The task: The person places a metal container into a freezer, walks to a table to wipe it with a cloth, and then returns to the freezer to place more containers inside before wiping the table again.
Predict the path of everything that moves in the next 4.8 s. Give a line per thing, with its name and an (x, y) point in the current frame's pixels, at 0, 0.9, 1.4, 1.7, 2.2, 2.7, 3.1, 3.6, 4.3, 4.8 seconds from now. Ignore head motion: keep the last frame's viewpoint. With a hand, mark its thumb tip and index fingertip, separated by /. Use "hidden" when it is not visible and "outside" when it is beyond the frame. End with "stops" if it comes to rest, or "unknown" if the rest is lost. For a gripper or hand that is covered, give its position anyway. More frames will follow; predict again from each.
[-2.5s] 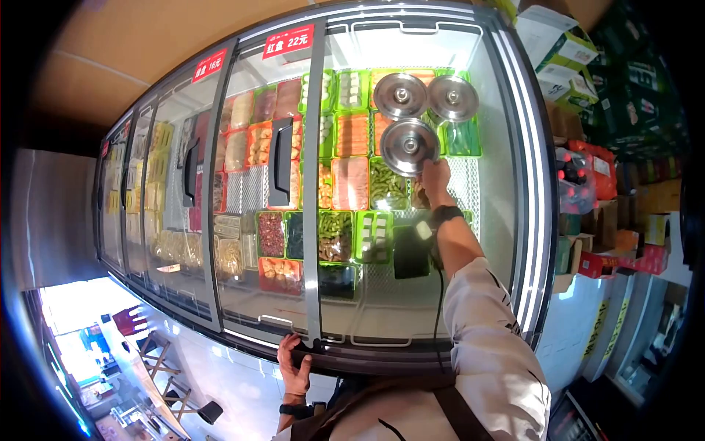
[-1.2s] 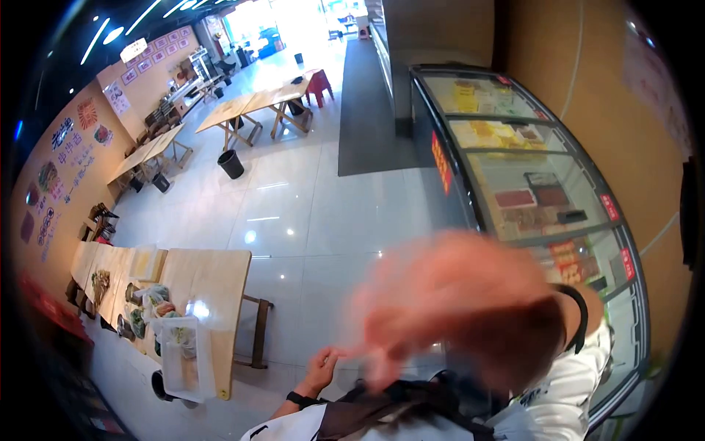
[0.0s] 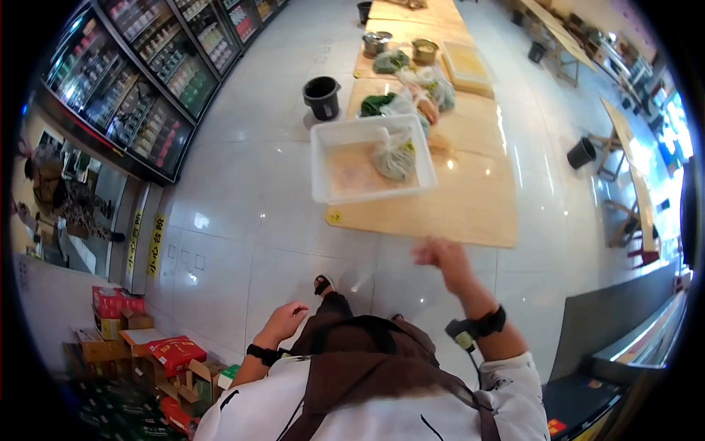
steel pot with lid: (377, 43) (377, 43) (377, 43) (377, 43) (377, 43) (376, 45) (375, 39) (367, 32) (331, 22) (347, 11)
left hand: (306, 309)/(305, 306) (217, 191)/(218, 193) (214, 134)/(215, 137) (226, 92)/(228, 95) (258, 48)/(259, 50) (299, 34)/(298, 37) (309, 34)/(312, 35) (329, 22)/(331, 26) (326, 19)/(327, 25) outside/(346, 7)
right hand: (432, 234)/(426, 257) (284, 114)/(280, 122) (288, 60)/(285, 65) (317, 48)/(318, 52) (364, 33)/(372, 37) (388, 46)/(390, 47) (385, 40)/(389, 45) (375, 35)/(380, 38) (340, 19)/(345, 23) (368, 93)/(371, 94)

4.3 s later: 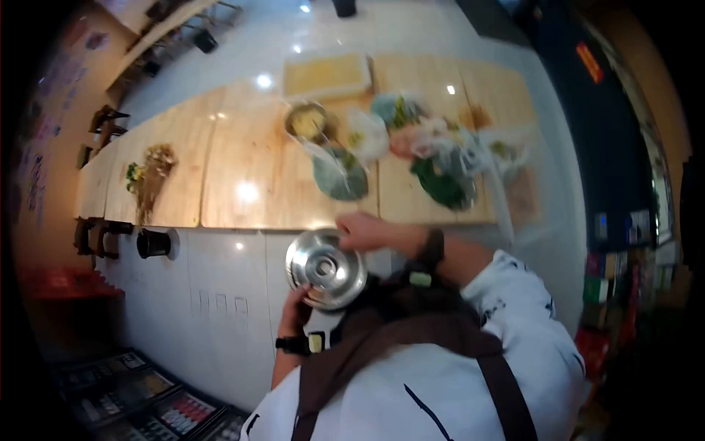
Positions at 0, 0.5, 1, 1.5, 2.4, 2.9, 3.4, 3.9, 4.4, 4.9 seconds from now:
steel pot with lid: (326, 269) (312, 229) (322, 162) (350, 114) (351, 53) (364, 54) (381, 65) (434, 109) (492, 154) (583, 243)
green cloth: (437, 182) (437, 182) (435, 180) (374, 113) (386, 152) (378, 128) (392, 171) stops
left hand: (302, 283)/(315, 280) (292, 250)/(305, 231) (306, 188)/(324, 165) (324, 136)/(346, 123) (314, 73)/(347, 69) (333, 72)/(359, 62) (347, 77)/(368, 67) (401, 126)/(413, 125) (465, 146)/(461, 130) (565, 191)/(580, 217)
right hand: (342, 242)/(344, 233) (438, 195)/(435, 192) (443, 156)/(440, 154) (401, 91)/(393, 79) (415, 114)/(410, 111) (412, 85)/(414, 78) (429, 107)/(428, 96) (473, 102)/(448, 94) (518, 177)/(506, 165) (597, 267)/(588, 249)

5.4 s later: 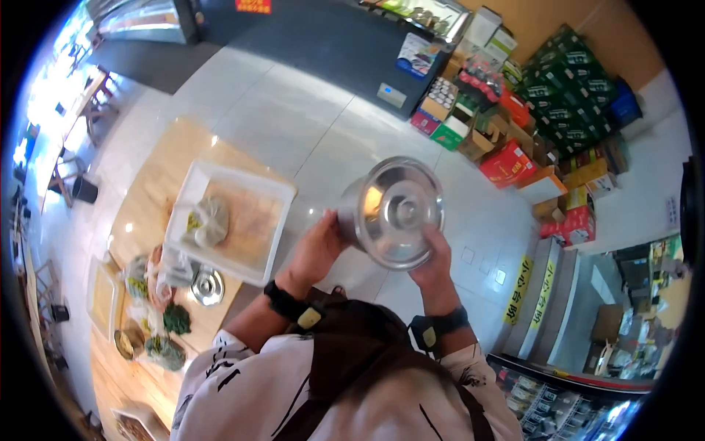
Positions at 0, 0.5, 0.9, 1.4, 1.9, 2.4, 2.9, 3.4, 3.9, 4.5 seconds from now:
steel pot with lid: (394, 213) (395, 115) (429, 54) (446, 11) outside (437, 10) (439, 24) stops
left hand: (326, 208)/(354, 205) (382, 119)/(382, 110) (399, 39)/(398, 43) (382, 19)/(378, 24) outside/(355, 1) outside/(357, 1) outside/(367, 3) outside/(368, 2) (372, 2)/(364, 5) (372, 4)/(366, 10)
right hand: (427, 223)/(408, 213) (417, 119)/(410, 116) (445, 59)/(437, 58) (458, 14)/(453, 18) outside/(445, 3) (443, 11)/(440, 16) (443, 24)/(444, 32) stops

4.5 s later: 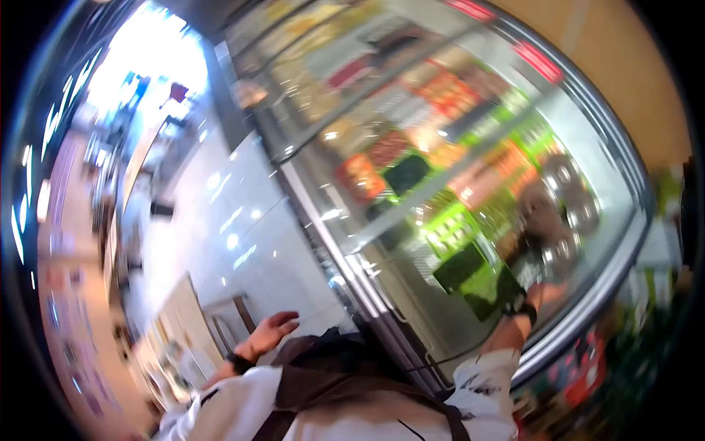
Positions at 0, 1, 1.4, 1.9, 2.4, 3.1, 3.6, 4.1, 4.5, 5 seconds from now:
green cloth: hidden (186, 379) (186, 379) (186, 379) (186, 379) (186, 379) (186, 379) (186, 379) (185, 379) (167, 385)
round steel lid: hidden (198, 387) (198, 387) (198, 387) (198, 387) (198, 384) (191, 389) (163, 397) stops
left hand: (294, 322)/(297, 313) (254, 436)/(259, 436) outside outside outside (192, 438)/(194, 437) (175, 415)/(178, 413) (164, 400)/(166, 399) (162, 403)/(163, 400) (160, 398)/(161, 395)
right hand: (559, 275)/(563, 272) (192, 329)/(194, 330) (195, 389)/(199, 392) (189, 410)/(192, 409) (199, 402)/(200, 397) (197, 385)/(196, 380) (189, 389)/(190, 385) (161, 396)/(162, 394) (180, 382)/(178, 376) (159, 386)/(160, 384)

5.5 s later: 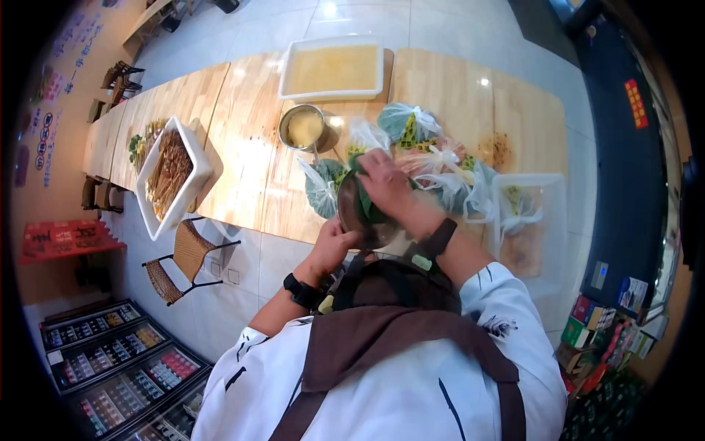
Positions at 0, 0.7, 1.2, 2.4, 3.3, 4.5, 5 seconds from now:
green cloth: (369, 193) (386, 194) (378, 168) (365, 201) (421, 133) (395, 199) (395, 199)
round steel lid: (358, 209) (357, 174) (352, 180) (352, 157) (364, 187) (290, 188) (289, 132)
left hand: (361, 232)/(369, 219) (357, 210)/(360, 192) (368, 216)/(368, 197) (351, 209)/(356, 188) (337, 227)/(347, 201) (274, 203)/(280, 200) (277, 146)/(276, 145)
right hand: (361, 176)/(360, 165) (389, 176)/(394, 173) (373, 206)/(366, 195) (363, 195)/(355, 175) (425, 148)/(416, 136) (409, 185)/(407, 171) (370, 173)/(375, 167)

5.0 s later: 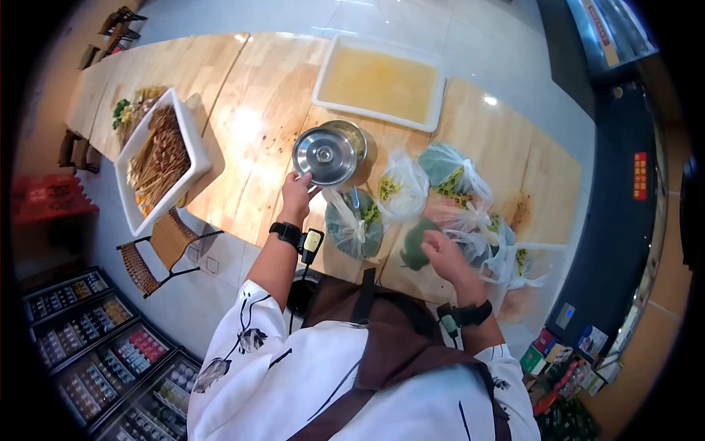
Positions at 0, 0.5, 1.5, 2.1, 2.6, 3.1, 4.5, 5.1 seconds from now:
round steel lid: (325, 155) (339, 149) (364, 151) (486, 315) (514, 421) (530, 423) (611, 359) (630, 341)
steel pot of minced garlic with spoon: (347, 141) (347, 141) (363, 159) (478, 313) (510, 419) (528, 421) (609, 358) (628, 340)
left hand: (309, 172)/(307, 169) (317, 162)/(315, 158) (332, 156)/(327, 144) (475, 266)/(486, 254) (527, 397)/(527, 402) (541, 412)/(537, 414) (615, 345)/(613, 348) (636, 327)/(632, 334)
right hand: (424, 243)/(426, 232) (399, 217)/(404, 209) (391, 160)/(396, 161) (499, 339)/(505, 340) (507, 435)/(509, 436) (521, 437)/(519, 437) (610, 371)/(608, 372) (626, 351)/(625, 352)

